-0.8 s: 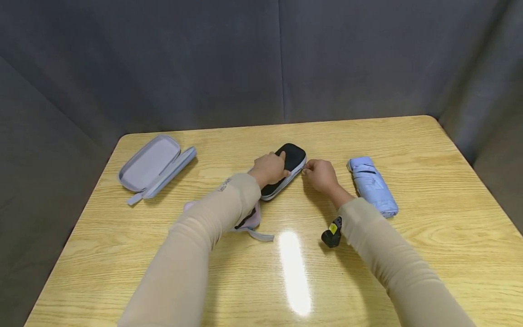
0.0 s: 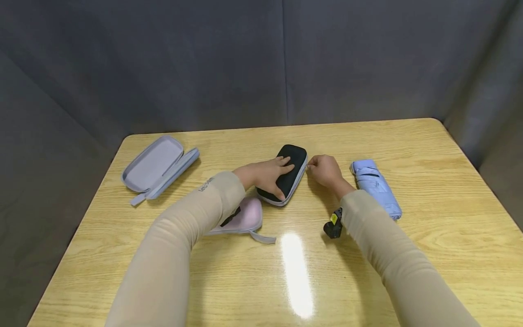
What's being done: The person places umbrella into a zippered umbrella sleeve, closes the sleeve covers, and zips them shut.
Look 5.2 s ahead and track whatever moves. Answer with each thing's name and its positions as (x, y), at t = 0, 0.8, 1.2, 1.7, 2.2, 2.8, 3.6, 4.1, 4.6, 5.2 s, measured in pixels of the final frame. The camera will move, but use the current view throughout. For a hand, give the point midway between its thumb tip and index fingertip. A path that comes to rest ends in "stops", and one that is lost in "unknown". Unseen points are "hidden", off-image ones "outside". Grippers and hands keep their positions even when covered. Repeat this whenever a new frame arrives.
right hand: (307, 166) (303, 176) (302, 186) (303, 190) (304, 189) (308, 184) (310, 180) (311, 181) (310, 182) (308, 190)

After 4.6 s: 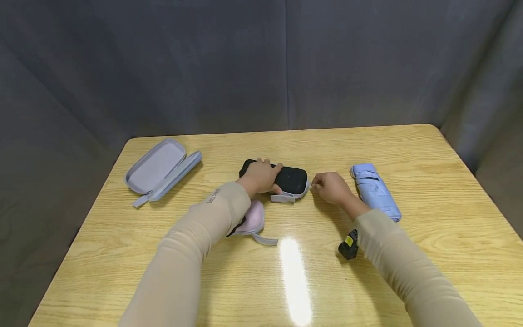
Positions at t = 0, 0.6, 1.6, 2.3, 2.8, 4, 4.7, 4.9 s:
black zippered umbrella case: (275, 179) (274, 180) (274, 179) (274, 179) (275, 182) (289, 195) (299, 204) (302, 207)
folded light blue umbrella: (375, 191) (375, 191) (375, 191) (375, 191) (375, 191) (373, 193) (368, 188) (365, 187)
left hand: (283, 178) (283, 177) (284, 177) (284, 178) (284, 180) (295, 191) (304, 200) (306, 204)
right hand: (311, 185) (309, 193) (302, 198) (300, 200) (303, 199) (360, 189) (362, 184) (360, 183)

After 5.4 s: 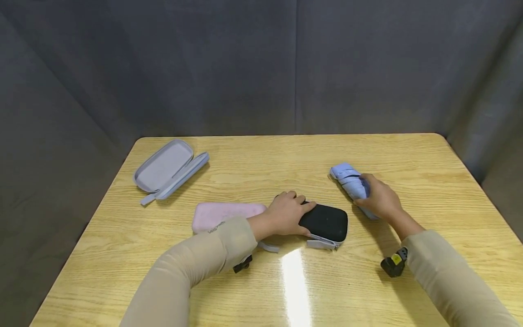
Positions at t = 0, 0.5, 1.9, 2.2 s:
folded light blue umbrella: (356, 189) (341, 185) (311, 172) (308, 171)
left hand: (312, 215) (307, 220) (232, 179) (215, 172)
right hand: (354, 187) (341, 183) (315, 175) (311, 174)

